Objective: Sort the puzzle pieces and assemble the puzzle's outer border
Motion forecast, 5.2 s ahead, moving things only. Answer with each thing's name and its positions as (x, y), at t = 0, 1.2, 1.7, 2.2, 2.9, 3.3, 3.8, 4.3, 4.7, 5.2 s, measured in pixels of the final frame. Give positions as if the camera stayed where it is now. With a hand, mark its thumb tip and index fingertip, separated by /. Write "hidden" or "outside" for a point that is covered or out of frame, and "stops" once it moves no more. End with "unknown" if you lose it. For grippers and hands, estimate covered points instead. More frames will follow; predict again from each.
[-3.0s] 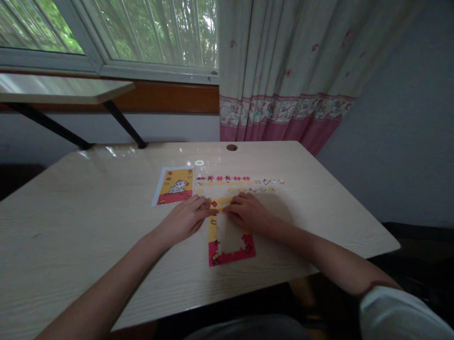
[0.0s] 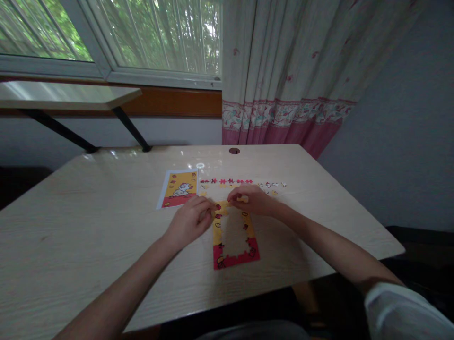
yellow puzzle piece: (228, 202) (227, 213) (225, 217) stops
left hand: (210, 212)/(217, 213) (210, 210)/(214, 206) (210, 223)/(221, 223) (211, 222)/(224, 220) (212, 222)/(226, 219) (211, 221)/(225, 219) (211, 221)/(222, 218) (211, 221)/(221, 219) (211, 221)/(221, 219) (209, 217)/(219, 218)
right hand: (232, 203)/(230, 203) (229, 217)/(230, 212) (229, 221)/(229, 216) (229, 223)/(228, 221) (230, 223)/(228, 222) (231, 224)/(228, 222) (252, 184)/(250, 184) (229, 187)/(228, 185) (225, 189)/(226, 187) (225, 193)/(226, 191)

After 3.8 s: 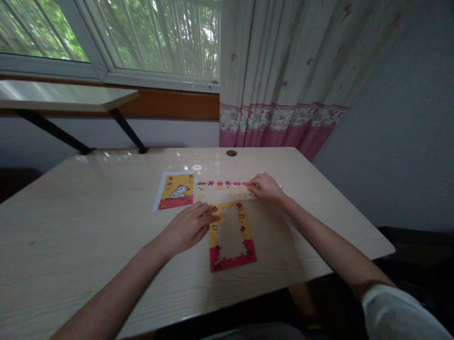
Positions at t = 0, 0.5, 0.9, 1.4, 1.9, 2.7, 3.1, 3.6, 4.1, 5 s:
plain yellow puzzle piece: (221, 189) (221, 189) (222, 190) (221, 194) (231, 203) (226, 204) stops
left hand: (207, 223)/(219, 221) (207, 223)/(218, 222) (207, 224)/(218, 222) (206, 219)/(216, 220) (227, 204)/(228, 208) (216, 204)/(220, 205) (214, 213)/(221, 213) (215, 214)/(222, 212) (216, 216)/(223, 213) (217, 217)/(228, 211)
right hand: (249, 186)/(247, 186) (226, 189)/(224, 188) (222, 192)/(223, 189) (222, 195)/(223, 194) (234, 205)/(235, 204) (236, 206)/(235, 206) (234, 209)/(234, 209) (232, 209)/(233, 209) (232, 211)/(233, 212) (241, 210)/(237, 205)

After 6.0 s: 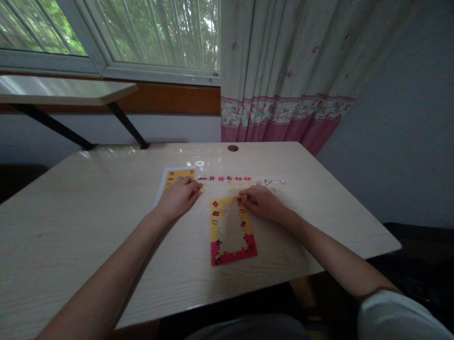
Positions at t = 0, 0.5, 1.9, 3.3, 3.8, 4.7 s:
small yellow puzzle piece: (201, 190) (226, 194) (231, 200) stops
left hand: (201, 191)/(200, 189) (222, 192)/(220, 193) (223, 209)/(233, 206) (212, 204)/(218, 205) (214, 208)/(223, 213) (194, 192)/(200, 189)
right hand: (244, 202)/(239, 195) (237, 200)/(235, 194) (238, 205)/(239, 202) (249, 195)/(244, 193) (262, 182)/(259, 181) (244, 183)/(243, 183)

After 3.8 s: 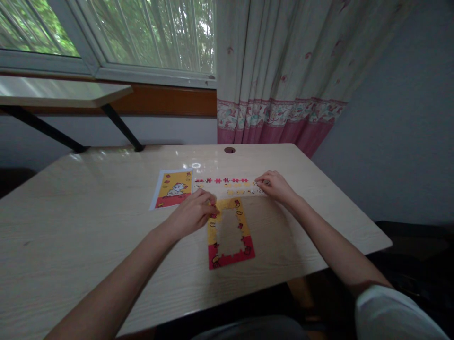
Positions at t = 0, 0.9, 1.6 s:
left hand: (211, 211)/(220, 215) (191, 195)/(197, 191) (187, 194)/(189, 193)
right hand: (259, 184)/(256, 182) (241, 184)/(240, 184) (285, 183)/(282, 182)

